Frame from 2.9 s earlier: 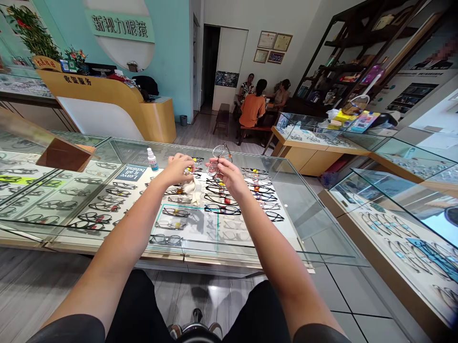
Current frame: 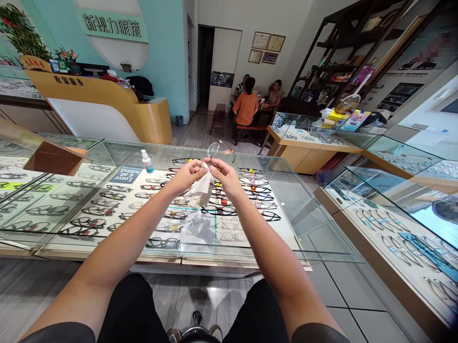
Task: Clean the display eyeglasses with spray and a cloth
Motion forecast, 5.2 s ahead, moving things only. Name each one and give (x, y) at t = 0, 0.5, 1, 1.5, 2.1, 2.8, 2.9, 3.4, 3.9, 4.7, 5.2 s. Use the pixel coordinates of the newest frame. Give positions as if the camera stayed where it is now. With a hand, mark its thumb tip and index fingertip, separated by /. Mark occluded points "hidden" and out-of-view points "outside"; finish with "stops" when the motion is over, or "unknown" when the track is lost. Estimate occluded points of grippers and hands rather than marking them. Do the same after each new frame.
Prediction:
round-framed eyeglasses: (213, 159) (211, 156) (211, 159) (212, 159) (210, 161) (211, 159) (209, 159) (213, 159) (214, 158) (204, 162) (202, 163)
cream cleaning cloth: (201, 185) (204, 182) (203, 178) (205, 177) (203, 180) (204, 182) (201, 183) (210, 181) (208, 181) (198, 168) (198, 174)
left hand: (212, 168)/(205, 170) (214, 172)/(210, 174) (205, 161)/(207, 168) (217, 174)/(214, 165) (206, 162)/(209, 168) (214, 170)/(211, 166) (210, 166)/(208, 166) (217, 175)/(216, 168) (207, 162)/(208, 173) (204, 162)/(205, 167) (207, 166)/(203, 164)
right hand: (208, 167)/(203, 162) (210, 166)/(202, 159) (208, 165)/(199, 161) (211, 164)/(207, 165) (208, 165)/(202, 166) (211, 164)/(202, 164) (209, 165)/(200, 164) (214, 162)/(207, 163) (214, 162)/(209, 164) (205, 169)/(201, 173) (204, 171)/(202, 181)

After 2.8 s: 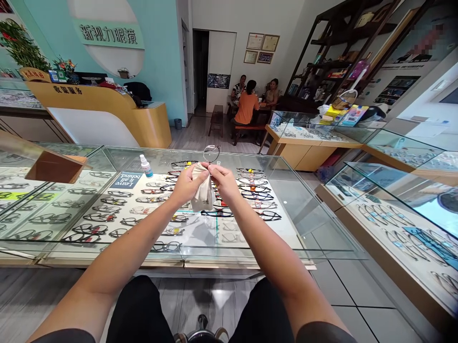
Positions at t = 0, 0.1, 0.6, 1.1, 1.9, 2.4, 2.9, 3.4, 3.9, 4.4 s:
round-framed eyeglasses: (209, 161) (207, 162) (211, 161) (211, 160) (202, 164) (199, 166) stops
cream cleaning cloth: (202, 185) (199, 186) (208, 183) (207, 184) (198, 172) (198, 177) (198, 175) (193, 178) stops
left hand: (211, 172)/(209, 168) (208, 168)/(207, 169) (215, 177)/(214, 170) (204, 165)/(207, 175) (201, 164)/(203, 169) (205, 168)/(201, 166) (197, 162)/(197, 169) (202, 163)/(196, 168) (203, 170)/(199, 167) (192, 155)/(193, 168)
right hand: (208, 166)/(201, 166) (207, 167)/(198, 167) (211, 164)/(205, 165) (211, 164)/(206, 166) (203, 172)/(200, 175) (202, 173)/(201, 183) (203, 171)/(202, 180) (198, 175)/(199, 185) (204, 169)/(202, 179) (196, 174)/(198, 183)

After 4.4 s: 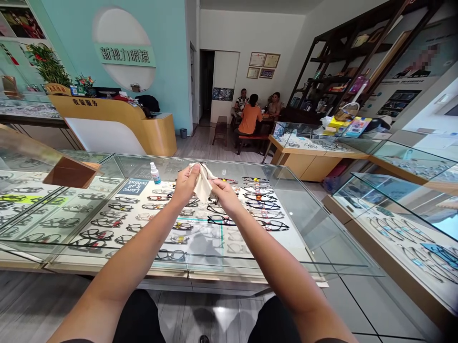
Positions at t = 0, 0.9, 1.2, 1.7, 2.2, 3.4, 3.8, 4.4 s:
round-framed eyeglasses: (206, 173) (216, 169) (216, 170) (217, 171) (202, 174) (212, 173) (214, 140) (239, 107)
cream cleaning cloth: (202, 182) (194, 181) (194, 184) (195, 178) (190, 176) (189, 174) (180, 145) hidden
left hand: (201, 164)/(201, 176) (197, 163)/(191, 166) (202, 169)/(194, 171) (197, 160)/(194, 166) (203, 168)/(191, 168) (211, 181)/(197, 165) (210, 149)/(189, 133) unknown
right hand: (205, 182)/(205, 191) (221, 170)/(213, 180) (221, 171)/(212, 180) (222, 170)/(214, 180) (216, 176)/(214, 189) (228, 171)/(223, 168) (225, 154)/(232, 136) (253, 128)/(269, 95)

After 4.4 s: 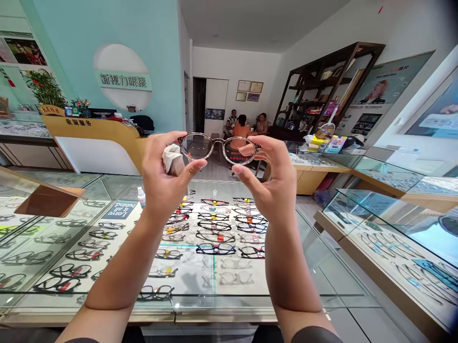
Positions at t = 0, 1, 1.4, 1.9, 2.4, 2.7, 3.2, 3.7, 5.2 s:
right hand: (232, 167)/(244, 139) (236, 162)/(244, 144) (237, 162)/(243, 145) (236, 164)/(239, 145) (237, 164)/(240, 146) (237, 164)/(240, 145) (236, 164)/(240, 145) (237, 164)/(240, 146) (235, 166)/(235, 146)

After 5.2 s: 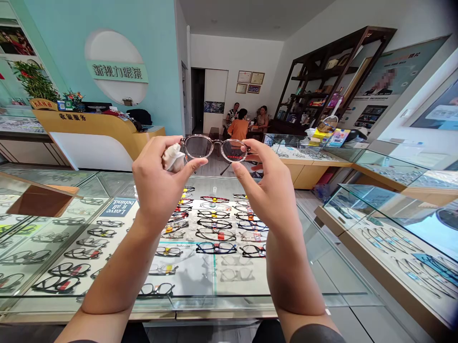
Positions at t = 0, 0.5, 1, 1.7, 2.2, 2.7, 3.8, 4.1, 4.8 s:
round-framed eyeglasses: (215, 148) (215, 147) (213, 145) (212, 142) (210, 140) (210, 141) (214, 144) stops
left hand: (206, 156)/(185, 144) (208, 158)/(186, 139) (208, 156)/(183, 136) (206, 152)/(176, 131) (203, 149)/(175, 126) (204, 155)/(172, 123) (210, 161)/(175, 132) (210, 162)/(174, 135) (206, 162)/(177, 130)
right hand: (236, 164)/(236, 142) (235, 162)/(238, 140) (232, 162)/(236, 138) (232, 160)/(241, 133) (233, 160)/(242, 130) (253, 151)/(247, 135) (256, 146)/(249, 140) stops

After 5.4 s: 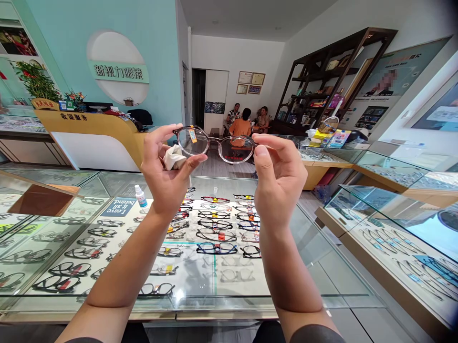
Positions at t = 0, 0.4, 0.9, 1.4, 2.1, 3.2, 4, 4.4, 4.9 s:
round-framed eyeglasses: (214, 145) (214, 145) (214, 145) (216, 146) (218, 145) (212, 146) (214, 159) (219, 159) (214, 153)
cream cleaning cloth: (174, 157) (172, 159) (172, 159) (175, 159) (179, 158) (178, 163) (183, 166) (182, 165) (194, 166)
left hand: (208, 161)/(178, 128) (201, 161)/(174, 129) (208, 161)/(175, 130) (208, 159)/(180, 131) (210, 165)/(180, 128) (206, 157)/(182, 126) (214, 170)/(202, 132) (211, 161)/(197, 138) (225, 162)/(215, 168)
right hand: (259, 149)/(253, 139) (258, 146)/(250, 139) (258, 147)/(249, 140) (262, 145)/(248, 140) (261, 144)/(246, 138) (248, 151)/(238, 147) (220, 160)/(214, 169) (224, 156)/(219, 164) (215, 161)/(212, 162)

